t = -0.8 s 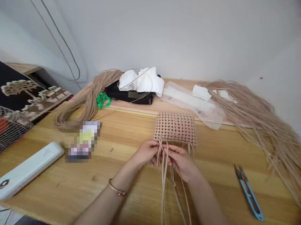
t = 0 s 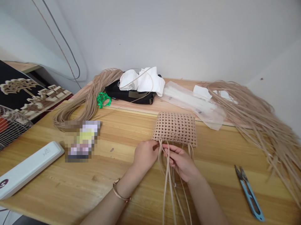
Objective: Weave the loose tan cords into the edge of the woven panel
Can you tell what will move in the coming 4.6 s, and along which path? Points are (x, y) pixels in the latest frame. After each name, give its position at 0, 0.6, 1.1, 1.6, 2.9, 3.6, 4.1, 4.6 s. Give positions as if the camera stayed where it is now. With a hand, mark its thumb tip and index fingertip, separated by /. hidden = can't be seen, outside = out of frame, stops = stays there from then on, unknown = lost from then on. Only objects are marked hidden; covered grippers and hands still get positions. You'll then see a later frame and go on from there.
loose tan working cords: (166, 170) (168, 169) (167, 169) (166, 169) (165, 168) (151, 155) (147, 167) (156, 162)
left hand: (160, 146)/(159, 150) (150, 147)/(151, 150) (145, 154)/(148, 154) (143, 154)/(148, 148) (124, 146)/(123, 144) (119, 193)/(117, 198) unknown
right hand: (164, 149)/(161, 146) (164, 150)/(161, 145) (163, 150)/(161, 145) (161, 151)/(158, 147) (162, 153)/(159, 148) stops

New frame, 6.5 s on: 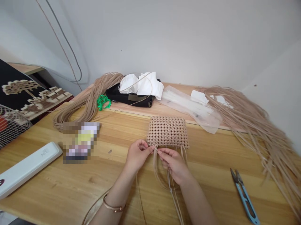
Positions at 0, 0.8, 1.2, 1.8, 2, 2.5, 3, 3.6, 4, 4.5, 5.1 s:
loose tan working cords: (157, 156) (155, 156) (156, 155) (157, 155) (157, 155) (156, 155) (158, 154) (157, 154) (163, 154) (165, 151) (167, 150)
left hand: (155, 146)/(148, 148) (158, 146)/(155, 152) (157, 146)/(158, 150) (157, 146)/(157, 154) (157, 147)/(157, 153) (158, 145)/(153, 153) (159, 144)/(155, 152) (159, 144)/(153, 154) stops
right hand: (158, 151)/(157, 153) (157, 148)/(156, 151) (159, 147)/(158, 150) (159, 148)/(157, 150) (158, 149)/(157, 151) (159, 148)/(158, 150) (159, 149)/(158, 149) (160, 148)/(159, 149) (169, 160)/(167, 158) (178, 161)/(175, 151) (179, 151)/(178, 151)

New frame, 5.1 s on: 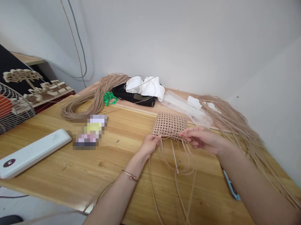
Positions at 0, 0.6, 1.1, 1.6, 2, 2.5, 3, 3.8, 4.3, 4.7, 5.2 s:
loose tan working cords: (171, 138) (180, 142) (172, 145) (162, 141) (161, 141) stops
left hand: (164, 135)/(157, 143) (163, 134)/(157, 143) (164, 134)/(158, 143) (163, 133)/(159, 142) (162, 133)/(159, 142) (161, 135)/(159, 143) (162, 136)/(157, 140) (163, 136)/(155, 139) (160, 136)/(158, 139) (158, 138)/(158, 139) (157, 138)/(155, 141)

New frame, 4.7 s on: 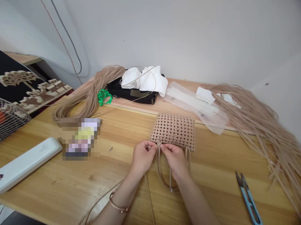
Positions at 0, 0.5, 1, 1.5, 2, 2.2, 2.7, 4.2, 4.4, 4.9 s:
left hand: (157, 146)/(156, 147) (155, 146)/(153, 149) (157, 149)/(157, 153) (157, 157)/(160, 147) (158, 160)/(160, 150) (154, 162)/(160, 148) (147, 154)/(151, 153) (159, 146)/(159, 150) (160, 146)/(158, 146) (164, 143)/(159, 150)

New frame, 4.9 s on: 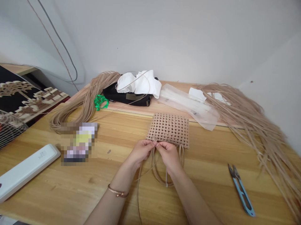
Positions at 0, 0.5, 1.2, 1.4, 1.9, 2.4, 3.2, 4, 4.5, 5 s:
loose tan working cords: (154, 152) (154, 153) (158, 150) (163, 154) (179, 169) (175, 163) (159, 148) (155, 147) (165, 156) (151, 151)
right hand: (156, 143)/(153, 147) (156, 144)/(156, 150) (159, 151)/(161, 158) (168, 163)/(173, 171) unknown

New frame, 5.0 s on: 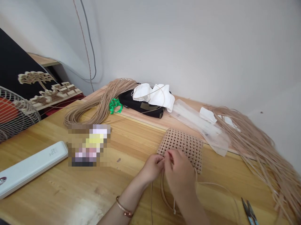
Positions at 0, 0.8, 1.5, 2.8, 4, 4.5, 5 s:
left hand: (166, 158)/(165, 169) (169, 160)/(167, 171) (169, 159)/(166, 166) (166, 162)/(166, 165) (163, 163)/(168, 165) (168, 161)/(169, 167) (168, 160)/(170, 165)
right hand: (165, 155)/(161, 158) (169, 162)/(166, 165) (169, 161)/(166, 161) (166, 161)/(164, 160) stops

